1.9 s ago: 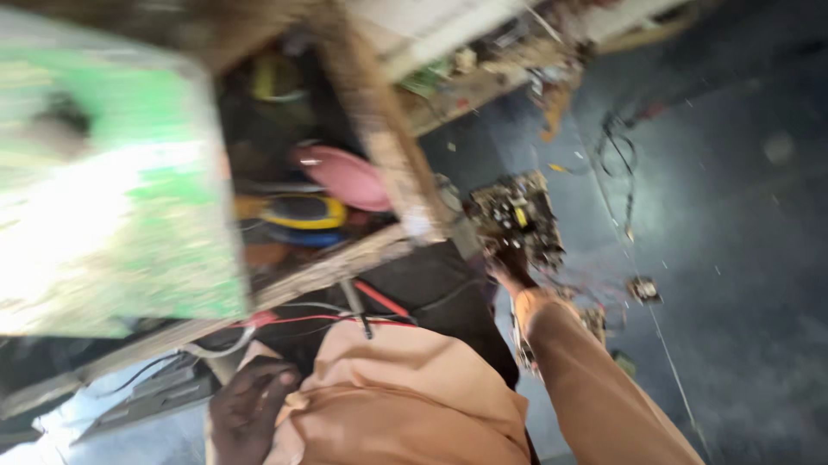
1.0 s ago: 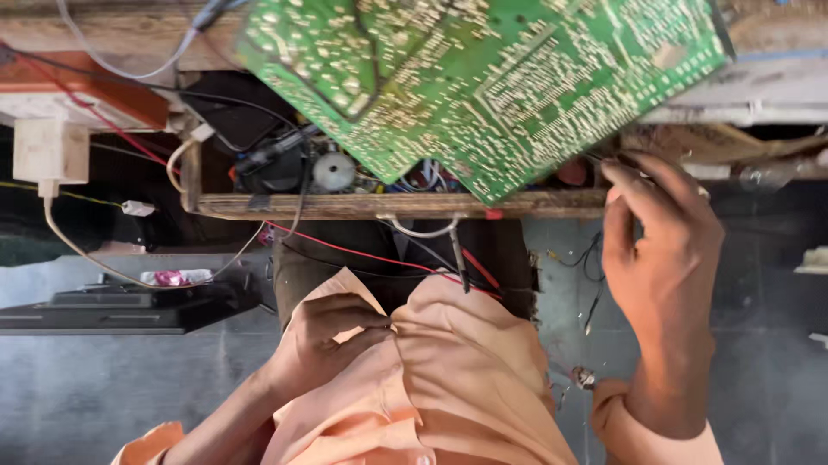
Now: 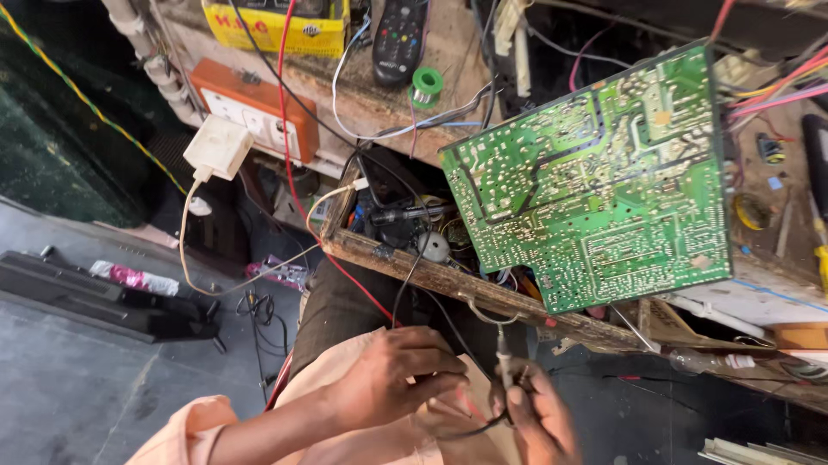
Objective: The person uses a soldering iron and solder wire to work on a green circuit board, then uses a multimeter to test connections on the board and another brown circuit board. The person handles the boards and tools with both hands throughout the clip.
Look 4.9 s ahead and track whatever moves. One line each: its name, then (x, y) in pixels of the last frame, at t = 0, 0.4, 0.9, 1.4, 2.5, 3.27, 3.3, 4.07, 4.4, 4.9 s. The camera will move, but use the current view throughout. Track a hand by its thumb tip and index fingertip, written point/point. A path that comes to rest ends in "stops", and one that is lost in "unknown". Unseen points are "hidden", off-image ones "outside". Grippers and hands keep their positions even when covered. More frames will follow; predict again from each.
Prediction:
grey multimeter probe with black lead: (505, 366) (510, 366) (506, 367) (516, 353) (482, 328) (496, 298) (496, 299) hidden hidden hidden
red multimeter probe: (465, 391) (447, 409) (465, 390) (461, 381) hidden (506, 306) (506, 307) hidden hidden hidden
small electronic component: hidden hidden hidden hidden (474, 302) (470, 275) (470, 276) stops
left hand: (455, 385)/(456, 369) (458, 394)/(464, 376) (450, 386)/(468, 367) (461, 360)/(473, 347) (464, 299)/(470, 294) (456, 270)/(463, 267) stops
right hand: (507, 391)/(497, 375) (483, 378)/(476, 384) (476, 375)/(476, 381) (479, 360)/(477, 368) (472, 329)/(462, 311) (479, 289)/(485, 273) (479, 290)/(485, 274) (477, 281)/(473, 271) (472, 284)/(470, 274) (471, 290)/(474, 276)

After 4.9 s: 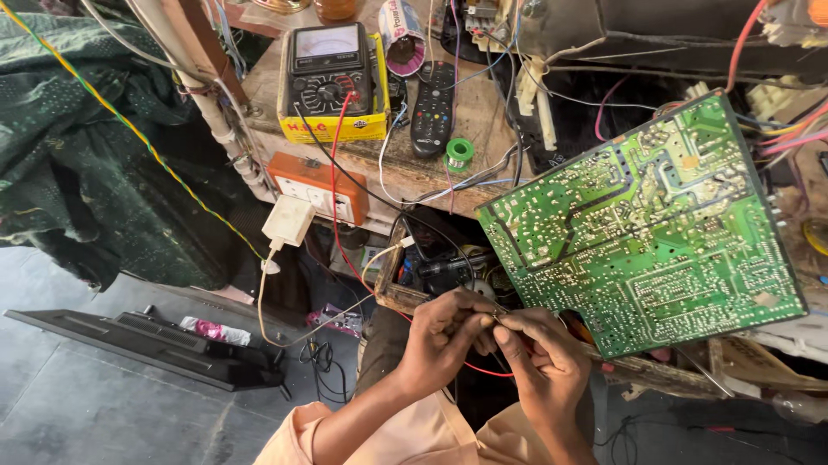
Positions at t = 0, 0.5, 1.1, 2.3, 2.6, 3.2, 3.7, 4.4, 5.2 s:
right hand: (504, 331)/(506, 317) (507, 325)/(508, 313) (527, 323)/(524, 314) (521, 331)/(522, 314) stops

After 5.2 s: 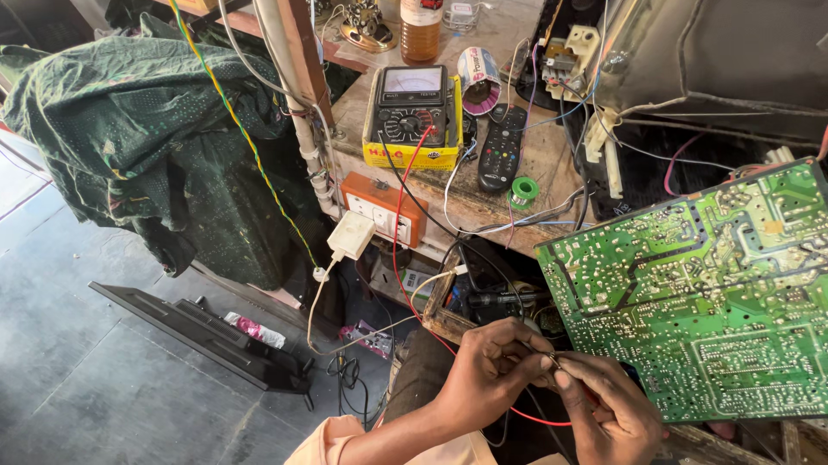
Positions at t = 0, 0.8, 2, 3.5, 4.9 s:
grey multimeter probe with black lead: hidden hidden hidden (579, 364) (572, 412)
red multimeter probe: hidden hidden hidden (565, 408) (545, 395)
small electronic component: (552, 360) (553, 356) (556, 356) (567, 371) (566, 368)
left hand: (546, 359)/(546, 350) (545, 354)/(547, 349) (547, 356)/(548, 350) (561, 367)/(564, 365) (557, 365)/(562, 359)
right hand: (564, 369)/(562, 357) (562, 368)/(566, 355) (568, 369)/(569, 356) (569, 382)/(580, 379) (577, 388)/(587, 369)

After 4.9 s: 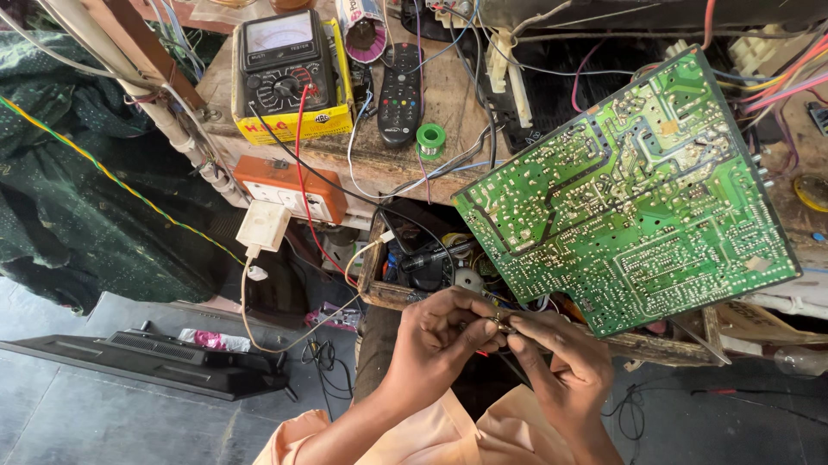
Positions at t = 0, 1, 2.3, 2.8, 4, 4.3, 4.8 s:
red multimeter probe: (486, 353) (475, 323) hidden (473, 325) (475, 329) (490, 335) (515, 346)

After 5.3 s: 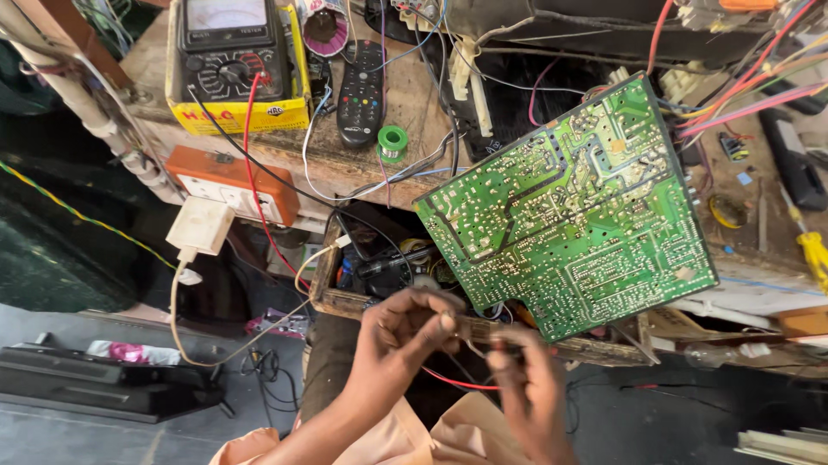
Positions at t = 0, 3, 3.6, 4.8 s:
large green and brown circuit board: (572, 216) outside outside outside
small electronic component: (458, 324) (644, 259) (624, 176) hidden
left hand: (448, 321)/(452, 316) (599, 287)/(622, 304) (617, 196)/(616, 194) (619, 192)/(611, 199)
right hand: (495, 353)/(499, 337) outside outside outside

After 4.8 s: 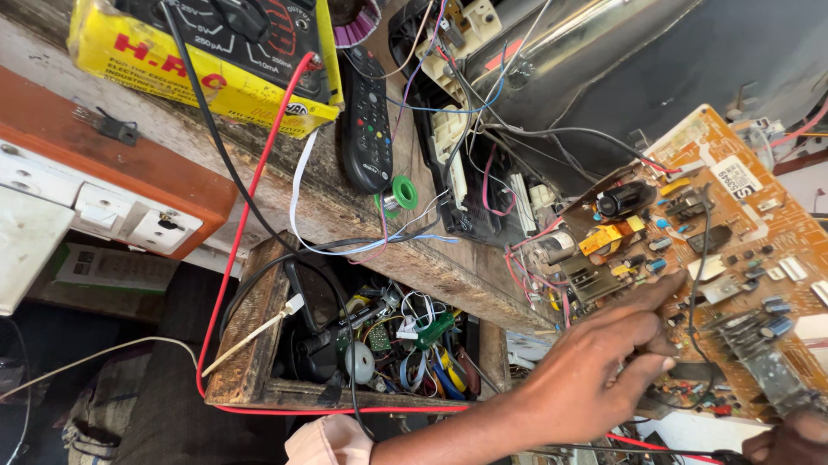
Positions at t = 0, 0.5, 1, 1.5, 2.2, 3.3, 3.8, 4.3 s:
large green and brown circuit board: (709, 265) (723, 260) (663, 297) (529, 306) (522, 307) (505, 313) stops
grey multimeter probe with black lead: hidden hidden hidden hidden hidden (408, 460) outside outside
red multimeter probe: hidden hidden hidden hidden hidden (420, 460) outside outside
small electronic component: hidden hidden (591, 342) hidden hidden (403, 464) outside outside
left hand: (667, 362)/(654, 362) (657, 370)/(644, 367) (585, 352)/(581, 345) (433, 373)/(431, 369) (401, 404)/(397, 394) outside/(399, 455) outside outside
right hand: (733, 390)/(749, 379) (741, 388)/(757, 378) (634, 391)/(648, 382) (438, 416)/(450, 410) (437, 412)/(448, 409) outside outside outside

